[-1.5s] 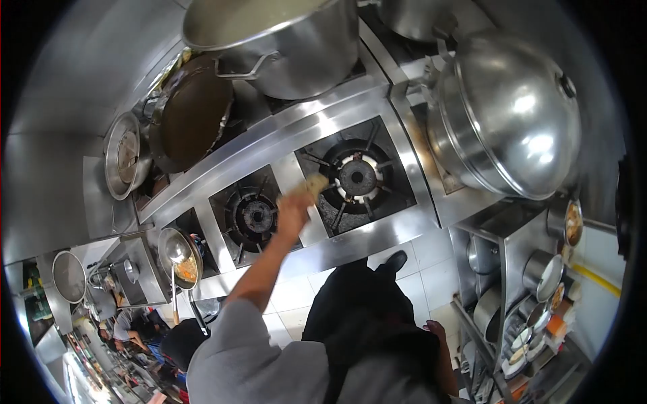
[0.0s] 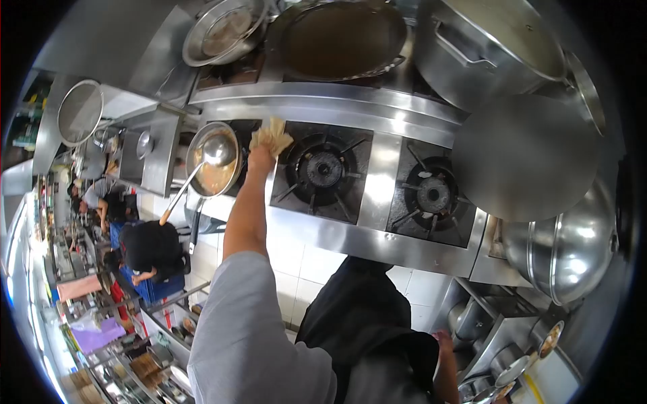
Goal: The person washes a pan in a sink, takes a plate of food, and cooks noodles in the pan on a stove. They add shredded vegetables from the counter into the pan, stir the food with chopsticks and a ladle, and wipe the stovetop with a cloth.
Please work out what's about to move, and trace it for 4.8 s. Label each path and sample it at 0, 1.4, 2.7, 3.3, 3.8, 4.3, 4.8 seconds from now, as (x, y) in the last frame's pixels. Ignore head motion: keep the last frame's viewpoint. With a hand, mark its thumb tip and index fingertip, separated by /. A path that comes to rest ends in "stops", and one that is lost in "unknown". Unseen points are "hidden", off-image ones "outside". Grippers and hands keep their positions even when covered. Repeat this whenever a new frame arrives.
beige cleaning cloth: (272, 137) (219, 98) (285, 227) (159, 239) (201, 118) (183, 194) (254, 224)
left hand: (268, 152)/(267, 144) (219, 98)/(211, 95) (272, 246)/(278, 236) (150, 238)/(152, 230) (194, 125)/(198, 117) (179, 195)/(181, 193) (232, 225)/(239, 213)
right hand: (438, 331)/(437, 329) (398, 328)/(395, 330) (405, 293)/(403, 291) (316, 325)/(321, 322) (298, 319)/(301, 319) (308, 328)/(307, 328) (339, 300)/(341, 298)

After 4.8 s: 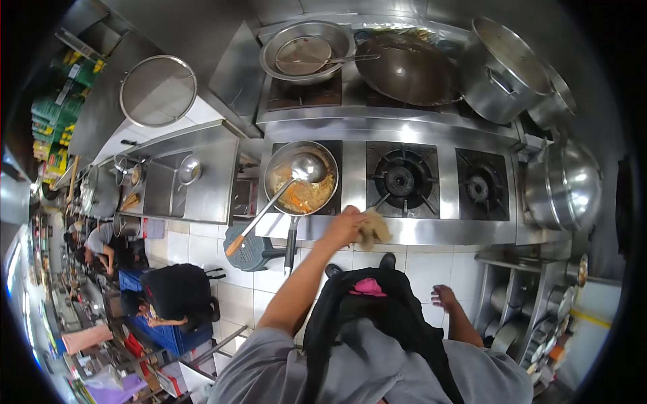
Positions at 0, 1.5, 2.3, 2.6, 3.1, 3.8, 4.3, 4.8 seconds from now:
steel ladle with wooden handle: (276, 198) (279, 213) (278, 215) (267, 223) (286, 234) (285, 233) (290, 236) (268, 219)
left hand: (357, 231)/(366, 217) (264, 257)/(261, 242) (271, 257)/(267, 244) (267, 261)/(260, 249) (279, 263)/(282, 256) (281, 266)/(283, 256) (279, 285)/(276, 268) (254, 266)/(251, 246)
right hand: (434, 288)/(433, 288) (405, 302)/(404, 302) (411, 307)/(410, 306) (410, 291)/(410, 290) (410, 297)/(409, 297) (409, 299)/(407, 298) (408, 293)/(406, 293) (404, 292)/(403, 291)

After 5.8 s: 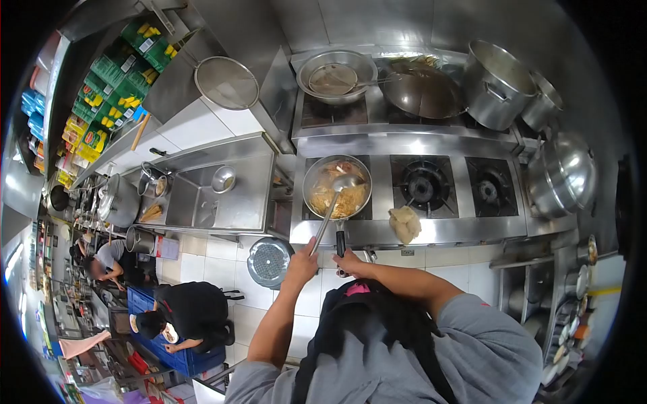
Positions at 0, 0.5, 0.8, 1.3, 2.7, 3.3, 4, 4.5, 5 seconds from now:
steel ladle with wooden handle: (327, 218) (324, 221) (313, 222) (329, 219) (322, 224) (325, 217) (306, 220) (305, 222) (300, 205)
left hand: (314, 255)/(312, 236) (309, 266)/(306, 244) (299, 261)/(297, 245) (306, 259)/(307, 241) (316, 267)/(309, 248) (297, 252)/(304, 233) (279, 255)/(280, 241) (274, 239)/(279, 230) (269, 217)/(275, 210)
right hand: (331, 255)/(339, 256) (352, 248)/(362, 245) (352, 249)/(361, 248) (358, 253)/(361, 258) (359, 254)/(362, 256) (361, 251)/(368, 259) (361, 252)/(369, 259) (359, 254)/(367, 262) (359, 254)/(365, 261)

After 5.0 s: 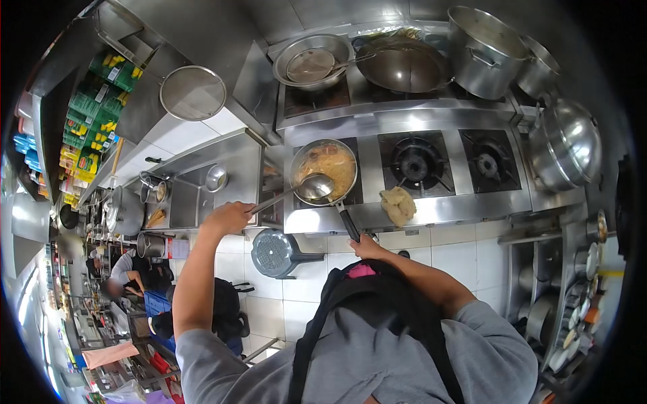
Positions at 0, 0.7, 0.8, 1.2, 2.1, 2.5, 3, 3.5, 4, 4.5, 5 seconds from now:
steel ladle with wooden handle: (277, 199) (268, 191) (269, 196) (271, 193) (302, 219) (302, 214) (304, 213) (297, 217) (277, 203) (296, 208) (399, 102)
left hand: (247, 214)/(254, 206) (236, 204)/(245, 194) (233, 207)/(242, 196) (238, 201)/(248, 191) (313, 258)/(300, 246) (315, 248)/(304, 237) (286, 255)/(284, 239) (299, 255)/(293, 243) (281, 263)/(273, 250) (294, 250)/(303, 243) (398, 128)/(397, 131)
right hand: (349, 241)/(356, 247) (349, 241)/(357, 242) (349, 241)/(357, 243) (348, 242)/(357, 246) (347, 241)/(354, 243) (344, 233)/(351, 237) (344, 233)/(352, 238) (342, 232)/(350, 237) (385, 229)/(385, 233) (454, 276)/(453, 280) (459, 267)/(457, 269)

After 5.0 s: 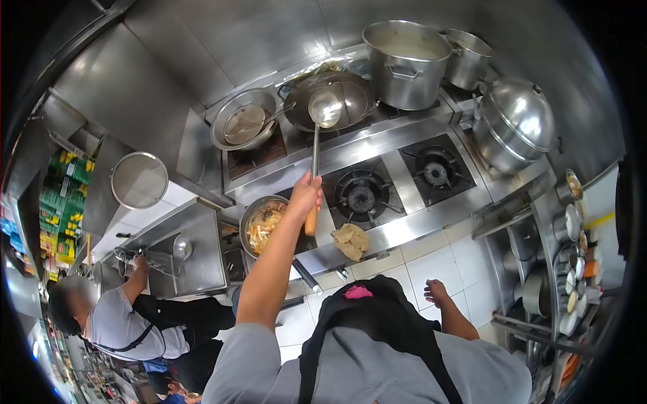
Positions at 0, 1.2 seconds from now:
steel ladle with wooden handle: (316, 151) (271, 225)
left hand: (320, 177)/(320, 180) (260, 258)/(264, 263)

